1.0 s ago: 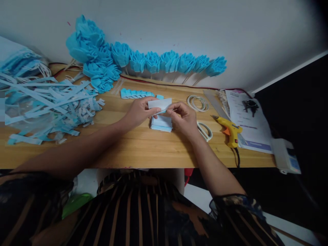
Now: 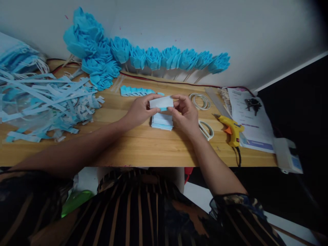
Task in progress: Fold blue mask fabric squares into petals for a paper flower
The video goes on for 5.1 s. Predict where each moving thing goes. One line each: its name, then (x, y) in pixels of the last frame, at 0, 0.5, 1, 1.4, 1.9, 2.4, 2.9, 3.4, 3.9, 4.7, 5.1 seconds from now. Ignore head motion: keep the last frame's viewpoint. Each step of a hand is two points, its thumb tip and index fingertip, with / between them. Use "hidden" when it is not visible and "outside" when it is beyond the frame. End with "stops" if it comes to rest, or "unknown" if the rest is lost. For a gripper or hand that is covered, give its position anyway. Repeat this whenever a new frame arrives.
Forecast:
blue and white mask fabric piece: (162, 103) (166, 99) (165, 99) (167, 102) (167, 101) (161, 95) (164, 99) (163, 97) (164, 99) (165, 100) (167, 102)
left hand: (159, 110)/(163, 99) (163, 105)/(164, 96) (163, 102)/(157, 112) (162, 104)/(156, 112) (164, 105)/(157, 114) (156, 97)/(155, 103) (162, 100)/(156, 110) (163, 101)/(157, 111) (162, 105)/(159, 113) (162, 107)/(157, 114) (161, 106)/(158, 110)
right hand: (167, 107)/(170, 98) (164, 110)/(172, 88) (163, 110)/(169, 88) (162, 112)/(165, 92) (163, 111)/(167, 91) (173, 106)/(178, 85) (165, 111)/(161, 109) (166, 110)/(164, 108) (168, 107)/(170, 104) (166, 108)/(165, 99) (163, 111)/(163, 101)

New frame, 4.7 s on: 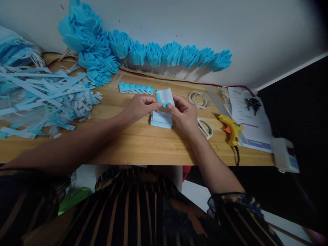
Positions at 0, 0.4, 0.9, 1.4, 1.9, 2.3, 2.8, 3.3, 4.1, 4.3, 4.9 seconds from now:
blue and white mask fabric piece: (165, 98) (167, 99) (168, 100) (167, 102) (165, 103) (163, 104) (161, 92) (162, 92) (160, 91) (162, 92) (162, 93)
left hand: (162, 105)/(157, 112) (160, 103)/(158, 107) (160, 103)/(158, 109) (160, 106)/(157, 113) (158, 102)/(155, 111) (158, 103)/(155, 112) (155, 94)/(154, 104) (161, 99)/(157, 100) (156, 94)/(157, 102) (159, 96)/(158, 105) (161, 100)/(158, 108)
right hand: (166, 105)/(165, 97) (163, 109)/(163, 98) (164, 107)/(163, 100) (165, 103)/(164, 96) (160, 99)/(162, 100) (166, 98)/(162, 96) (167, 102)/(169, 99) (161, 104)/(163, 102) (161, 103)/(169, 82) (161, 102)/(169, 83) (162, 102)/(167, 86)

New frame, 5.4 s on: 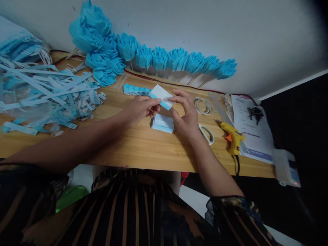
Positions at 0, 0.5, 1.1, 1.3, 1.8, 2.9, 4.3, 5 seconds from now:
blue and white mask fabric piece: (161, 96) (162, 97) (163, 99) (165, 100) (168, 101) (169, 105) (166, 112) (165, 113)
left hand: (161, 100)/(158, 108) (162, 102)/(158, 111) (162, 107)/(158, 115) (161, 107)/(158, 115) (163, 104)/(159, 113) (163, 106)/(156, 112) (163, 109)/(161, 115) (163, 107)/(161, 113)
right hand: (169, 109)/(167, 101) (165, 109)/(166, 108) (166, 107)/(169, 106) (166, 107)/(169, 95) (165, 108)/(166, 100) (166, 108)/(164, 104) (166, 108)/(168, 107) (170, 112)/(165, 110)

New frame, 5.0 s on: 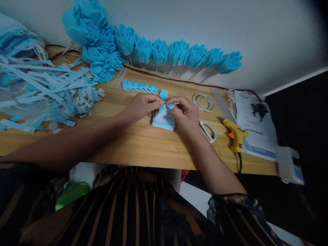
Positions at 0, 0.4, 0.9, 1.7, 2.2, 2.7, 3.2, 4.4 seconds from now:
blue and white mask fabric piece: (166, 110) (165, 108) (165, 108) (170, 104) (166, 96) (167, 96) (169, 97) (168, 102)
right hand: (171, 109)/(166, 106) (174, 103)/(165, 102) (164, 105)/(167, 109) (169, 101)/(171, 105) (160, 109)/(167, 103) (170, 103)/(170, 104) (171, 101)/(172, 104) (168, 102)/(170, 87)

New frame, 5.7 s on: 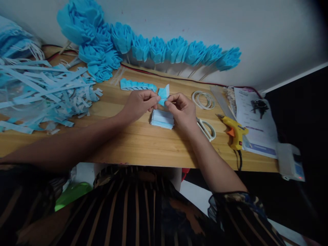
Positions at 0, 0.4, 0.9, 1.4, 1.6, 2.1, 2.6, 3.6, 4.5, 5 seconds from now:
left hand: (159, 98)/(156, 106) (160, 99)/(155, 107) (160, 91)/(157, 103) (159, 102)/(157, 102) (159, 103)/(158, 102) (158, 103)/(157, 102) (158, 101)/(158, 100) (161, 104)/(158, 105) (162, 99)/(157, 102) (161, 102)/(158, 106)
right hand: (163, 101)/(167, 103) (163, 101)/(167, 90) (165, 98)/(168, 104) (165, 98)/(168, 107) stops

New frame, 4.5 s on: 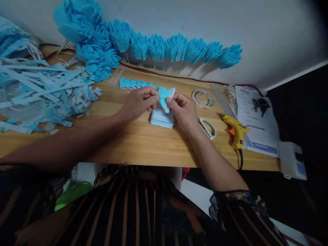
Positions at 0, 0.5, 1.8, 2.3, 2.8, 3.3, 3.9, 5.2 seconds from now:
blue and white mask fabric piece: (166, 99) (166, 101) (162, 96) (160, 94) (162, 96) (163, 99) (162, 105) (168, 100)
right hand: (164, 96)/(168, 106) (163, 99)/(167, 107) (199, 79)/(191, 88) (208, 81)/(207, 89) (173, 96)/(176, 79) (188, 89)/(193, 68) (169, 105)/(161, 101) (166, 101)/(169, 84)

